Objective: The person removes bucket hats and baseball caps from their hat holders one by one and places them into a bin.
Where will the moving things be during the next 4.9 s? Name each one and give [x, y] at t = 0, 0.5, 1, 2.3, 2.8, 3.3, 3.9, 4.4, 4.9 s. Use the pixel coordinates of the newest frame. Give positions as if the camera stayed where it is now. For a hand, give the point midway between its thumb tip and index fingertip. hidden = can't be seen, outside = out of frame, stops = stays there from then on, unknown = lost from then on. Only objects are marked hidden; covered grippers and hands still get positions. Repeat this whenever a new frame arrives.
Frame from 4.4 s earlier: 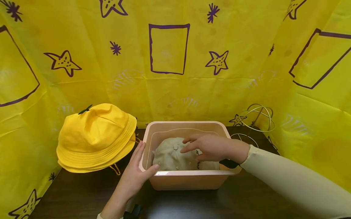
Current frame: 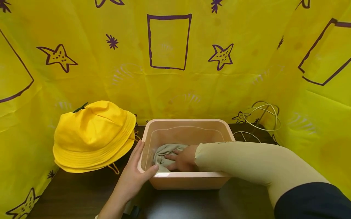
khaki baseball cap: [167, 156] [179, 159] [196, 161] stops
pink plastic bin: [188, 155] [188, 155] [188, 155] [188, 156] [189, 156] [193, 155] stops
right hand: [171, 176] [186, 179] [199, 169] [218, 157] [219, 157] [226, 153] stops

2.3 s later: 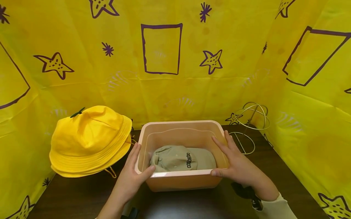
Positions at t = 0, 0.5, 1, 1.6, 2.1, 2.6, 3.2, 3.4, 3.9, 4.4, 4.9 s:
right hand: [211, 155] [212, 155] [218, 151] [220, 150] [220, 151] [220, 151] [219, 153] stops

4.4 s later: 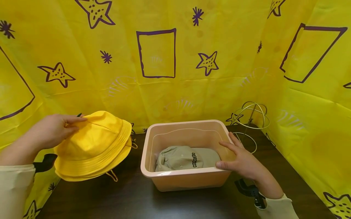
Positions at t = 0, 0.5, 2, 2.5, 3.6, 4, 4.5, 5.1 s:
yellow bucket hat with green sprout: [93, 144] [91, 142] hidden [86, 88] [145, 81] [171, 101] [185, 126] [185, 140]
left hand: [78, 125] [71, 119] unknown

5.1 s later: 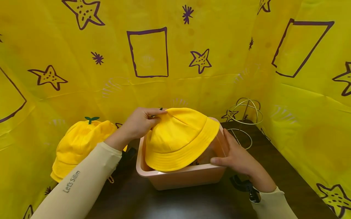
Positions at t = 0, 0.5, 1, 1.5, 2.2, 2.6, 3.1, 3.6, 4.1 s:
yellow bucket hat with green sprout: [179, 139] [181, 140] [183, 142] [186, 145] [187, 153] [188, 153] [190, 154] [194, 152] [194, 152]
left hand: [162, 116] [167, 115] [170, 117] [175, 122] [184, 147] [185, 155] [187, 160] [190, 163] [190, 164]

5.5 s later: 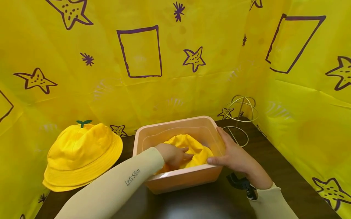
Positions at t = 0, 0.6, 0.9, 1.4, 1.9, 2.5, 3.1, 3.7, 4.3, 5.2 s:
yellow bucket hat with green sprout: [189, 152] [178, 155] stops
left hand: [185, 164] [173, 156] [161, 149] [122, 142] [86, 130] [78, 127] [80, 130] [80, 133] stops

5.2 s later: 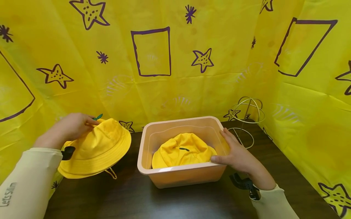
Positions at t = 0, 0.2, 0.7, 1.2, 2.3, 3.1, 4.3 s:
yellow bucket hat with green sprout: [97, 147] [97, 147] [97, 145] [95, 138] [82, 118] [77, 100] [119, 92]
left hand: [92, 126] [93, 126] [87, 123] [75, 116] [47, 97] [34, 79] [86, 75]

